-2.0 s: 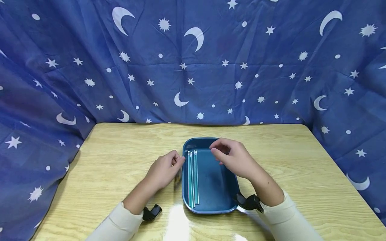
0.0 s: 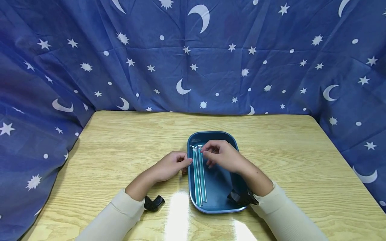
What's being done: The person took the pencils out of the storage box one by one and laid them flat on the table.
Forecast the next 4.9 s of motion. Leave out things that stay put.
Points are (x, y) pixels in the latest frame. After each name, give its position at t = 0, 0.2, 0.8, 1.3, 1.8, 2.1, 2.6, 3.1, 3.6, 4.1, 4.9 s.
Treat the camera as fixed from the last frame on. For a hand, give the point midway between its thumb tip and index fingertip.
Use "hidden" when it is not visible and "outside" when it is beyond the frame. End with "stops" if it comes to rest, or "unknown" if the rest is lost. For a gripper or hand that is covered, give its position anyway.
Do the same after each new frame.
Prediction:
right hand: (202, 153) (200, 155) (196, 162) (195, 165) (195, 164) (195, 163) (200, 160) stops

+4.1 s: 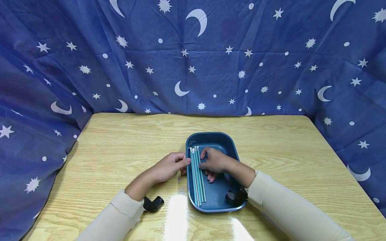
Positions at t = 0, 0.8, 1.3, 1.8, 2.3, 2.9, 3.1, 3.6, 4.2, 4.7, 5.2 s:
teal pencil: (201, 174) (203, 173) (204, 172) (203, 167) (209, 161) (221, 159) (225, 159) (233, 155) (237, 152) (240, 150) (243, 148)
right hand: (199, 163) (198, 163) (198, 162) (198, 156) (205, 149) (217, 146) (221, 146) (230, 142) (233, 140) (237, 139) (240, 138)

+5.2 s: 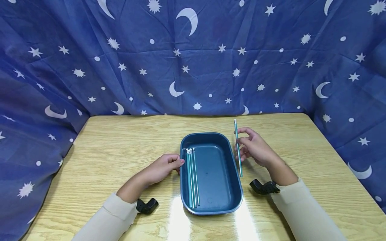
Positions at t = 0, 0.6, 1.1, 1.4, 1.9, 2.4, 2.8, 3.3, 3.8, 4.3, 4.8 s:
right hand: (236, 137) (237, 135) (236, 139) (235, 140) (233, 144) (234, 145) (234, 146) (234, 146) (234, 143) (233, 139) (232, 138)

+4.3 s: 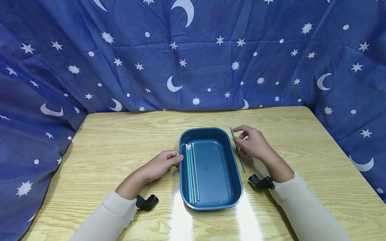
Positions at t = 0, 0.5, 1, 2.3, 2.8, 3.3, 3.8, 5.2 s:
right hand: (232, 134) (231, 133) (229, 133) (216, 144) (214, 143) (207, 140) (199, 139) (186, 143)

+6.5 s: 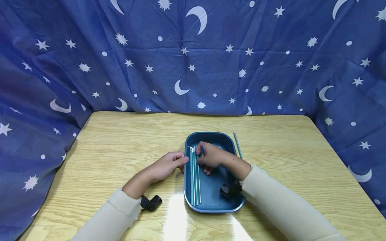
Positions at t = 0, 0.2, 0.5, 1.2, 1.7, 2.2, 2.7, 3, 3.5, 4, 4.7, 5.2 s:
teal pencil: (198, 175) (197, 175) (198, 174) (200, 175) (203, 175) (201, 173) (200, 169) (200, 167) (206, 160) (212, 156) (226, 153) (233, 153)
right hand: (195, 157) (195, 158) (195, 158) (195, 159) (196, 159) (195, 157) (194, 152) (195, 150) (201, 141) (209, 137) (222, 133) (229, 134)

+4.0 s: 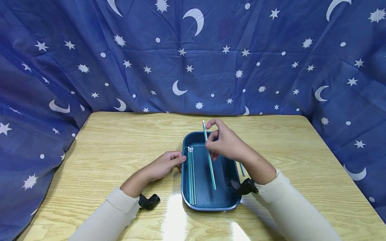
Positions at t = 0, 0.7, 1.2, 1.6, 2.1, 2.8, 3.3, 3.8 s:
teal pencil: (209, 155) (223, 152) (230, 152) (234, 151) (238, 149) (241, 148) stops
right hand: (206, 136) (219, 133) (226, 133) (230, 132) (235, 132) (238, 132) stops

